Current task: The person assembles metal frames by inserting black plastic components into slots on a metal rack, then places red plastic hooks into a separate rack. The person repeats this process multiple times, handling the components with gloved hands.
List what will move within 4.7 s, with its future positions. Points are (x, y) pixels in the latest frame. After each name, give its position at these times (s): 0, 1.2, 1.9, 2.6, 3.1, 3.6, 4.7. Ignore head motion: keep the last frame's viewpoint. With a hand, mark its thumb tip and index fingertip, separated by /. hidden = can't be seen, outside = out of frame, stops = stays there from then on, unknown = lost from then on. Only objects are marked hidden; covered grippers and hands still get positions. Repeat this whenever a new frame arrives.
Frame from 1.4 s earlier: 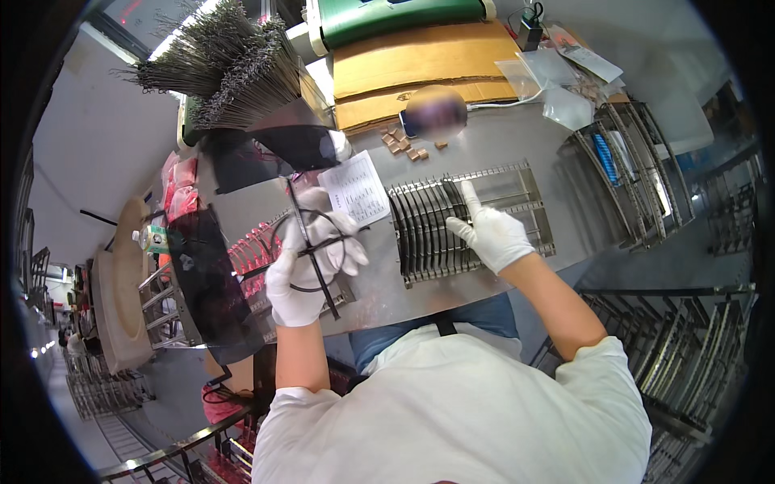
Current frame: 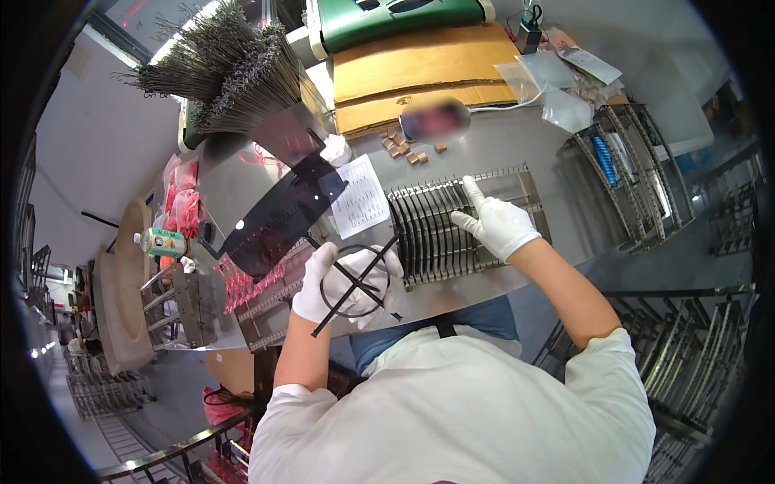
dark visor lens: (281, 215) (480, 216) (486, 213) stops
pink safety glasses piece: hidden (263, 157) (263, 157) (251, 168) (176, 215) (268, 241) (145, 120)
pink safety glasses piece: hidden hidden hidden hidden (144, 227) (219, 157) hidden
left hand: (319, 238)/(397, 270) (160, 243)/(170, 222) (250, 176)/(241, 173) (238, 159)/(241, 158) (156, 221)/(153, 211) (276, 256)/(266, 207) (197, 143)/(137, 93)
right hand: (457, 219)/(472, 176) (470, 207)/(473, 214) (506, 205)/(508, 190) (515, 201)/(524, 210) (512, 196)/(524, 208) (512, 192)/(523, 202) (514, 191)/(524, 200)

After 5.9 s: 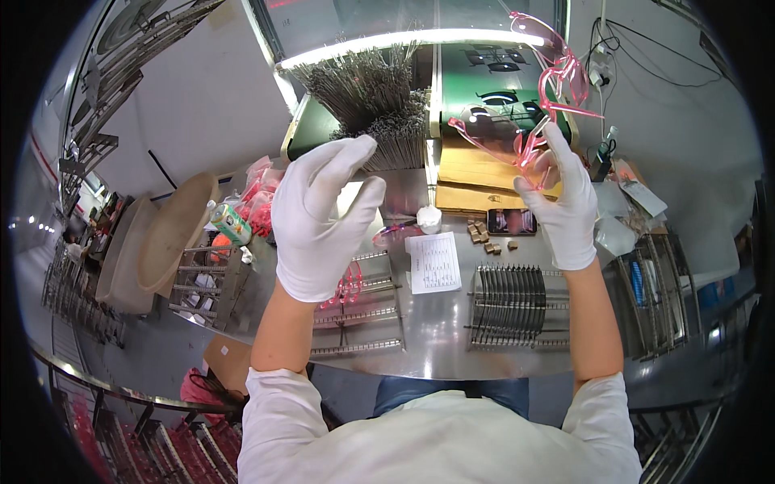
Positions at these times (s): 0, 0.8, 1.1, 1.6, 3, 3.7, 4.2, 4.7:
metal rack of pink eyewear: (354, 306) (354, 306) (354, 306) (354, 306) (354, 306) (344, 306) (354, 312) (335, 319)
pink safety glasses piece: (494, 139) (380, 295) (384, 265) (370, 279) (366, 286) hidden hidden hidden
pink safety glasses piece: (551, 51) (304, 262) (258, 282) (278, 277) (375, 280) (379, 280) hidden hidden
thin metal wire rod: hidden hidden hidden hidden hidden (328, 117) (139, 187) (245, 339)
left hand: (374, 184)/(368, 143) (339, 279)/(346, 285) (275, 290)/(284, 297) (289, 298)/(296, 305) (342, 120)/(327, 107) (333, 118)/(323, 117) (137, 175)/(147, 176) (229, 331)/(232, 332)
right hand: (520, 181)/(544, 124) (379, 282)/(369, 272) (378, 270)/(375, 265) (361, 265)/(375, 273) (368, 267)/(377, 279) (356, 356)/(360, 345) (370, 362)/(385, 357) (352, 325)/(343, 314)

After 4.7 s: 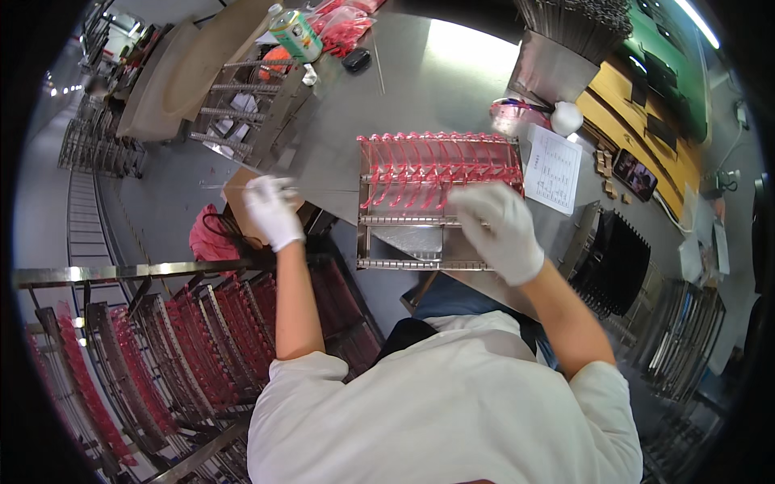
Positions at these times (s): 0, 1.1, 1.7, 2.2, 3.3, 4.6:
metal rack of pink eyewear: (436, 202) (442, 209) (447, 210) (449, 211) (451, 196) (451, 196)
thin metal wire rod: (285, 189) (346, 192) (332, 184) (343, 187) (348, 187) hidden
black ring-and-cross plastic sprue: hidden hidden hidden hidden (661, 127) (677, 130)
dark visor lens: (661, 131) (661, 131) (661, 131) (661, 131) (661, 131) (657, 160)
dark visor lens: hidden hidden (693, 145) (693, 145) (693, 145) (709, 154)
dark visor lens: (638, 85) (638, 85) (638, 85) (638, 85) (638, 85) (634, 110)
left hand: (264, 177)/(267, 178) (308, 172)/(311, 175) (302, 171)/(304, 172) (314, 176)/(316, 177) (310, 174)/(326, 173) (387, 213)/(389, 202)
right hand: (456, 217)/(453, 200) (391, 186)/(366, 173) (384, 189)/(361, 175) (384, 189)/(359, 176) (465, 172)/(445, 147) (654, 159)/(650, 140)

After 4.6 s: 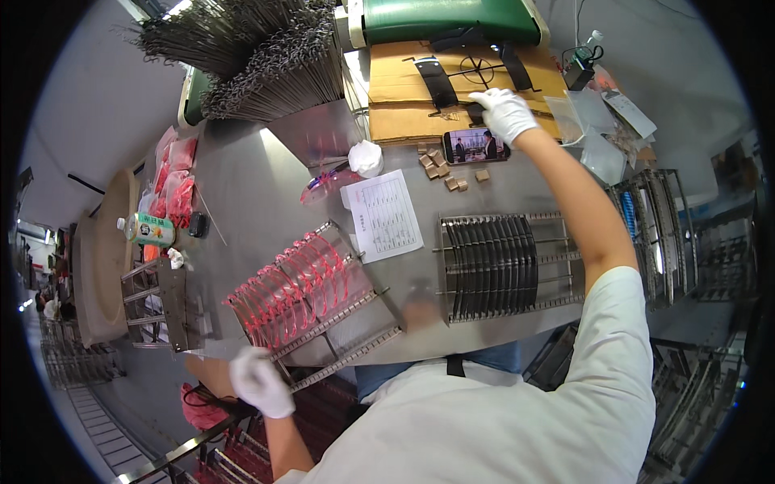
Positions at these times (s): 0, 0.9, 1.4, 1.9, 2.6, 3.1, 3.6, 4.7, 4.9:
black ring-and-cross plastic sprue: (476, 70) (548, 43) (550, 326) (624, 279) (530, 319) (555, 352) (470, 345) (583, 378) (531, 389)
dark visor lens: (484, 114) (539, 107) (566, 313) (588, 241) (535, 259) (538, 272) (538, 272) hidden hidden
dark visor lens: (515, 67) (593, 67) (612, 213) (700, 220) (587, 219) (579, 249) (579, 243) (573, 269) (572, 275)
dark visor lens: (463, 40) (396, 100) (294, 219) (382, 56) (260, 145) (301, 164) (329, 161) (511, 219) (495, 305)
dark visor lens: (436, 82) (479, 33) (394, 369) (351, 287) (299, 379) (298, 373) (259, 369) (319, 284) (347, 235)
left hand: (263, 360)/(259, 352) (366, 342)/(373, 327) (398, 215)/(430, 175) (524, 216)/(485, 114) (443, 280)/(365, 150) (467, 277)/(415, 173) (355, 338)/(364, 210) (445, 313)/(501, 297) (388, 322)/(479, 326)
right hand: (485, 112)/(470, 96) (550, 127)/(540, 91) (556, 295)/(560, 266) (573, 264)/(564, 219) (525, 255)/(535, 227) (533, 256)/(568, 185) (566, 246)/(548, 253) (524, 282)/(565, 210) (523, 317)/(501, 278)

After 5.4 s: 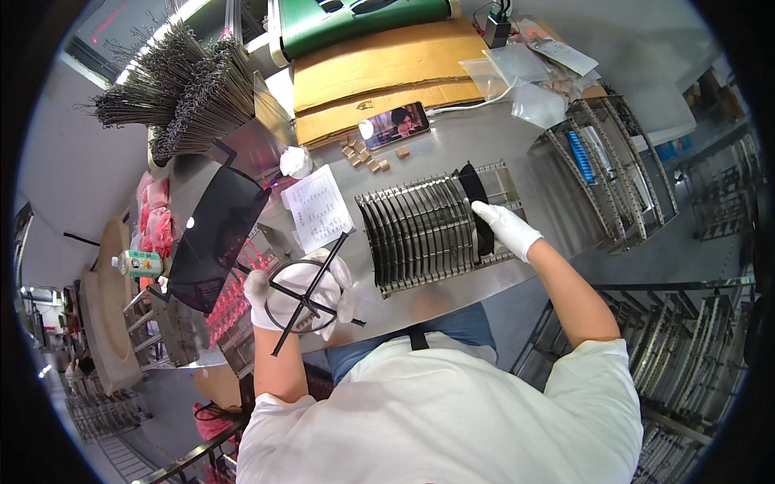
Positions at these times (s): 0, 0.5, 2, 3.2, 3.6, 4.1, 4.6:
black ring-and-cross plastic sprue: (303, 299) (343, 298) hidden hidden hidden hidden hidden
dark visor lens: (218, 238) (266, 225) (471, 223) stops
left hand: (237, 277)/(341, 282) (304, 243)/(382, 275) (344, 274)/(344, 256) (383, 315)/(378, 321) stops
right hand: (473, 202)/(470, 213) (459, 213)/(468, 165) (469, 182)/(478, 139) (536, 172)/(535, 184) stops

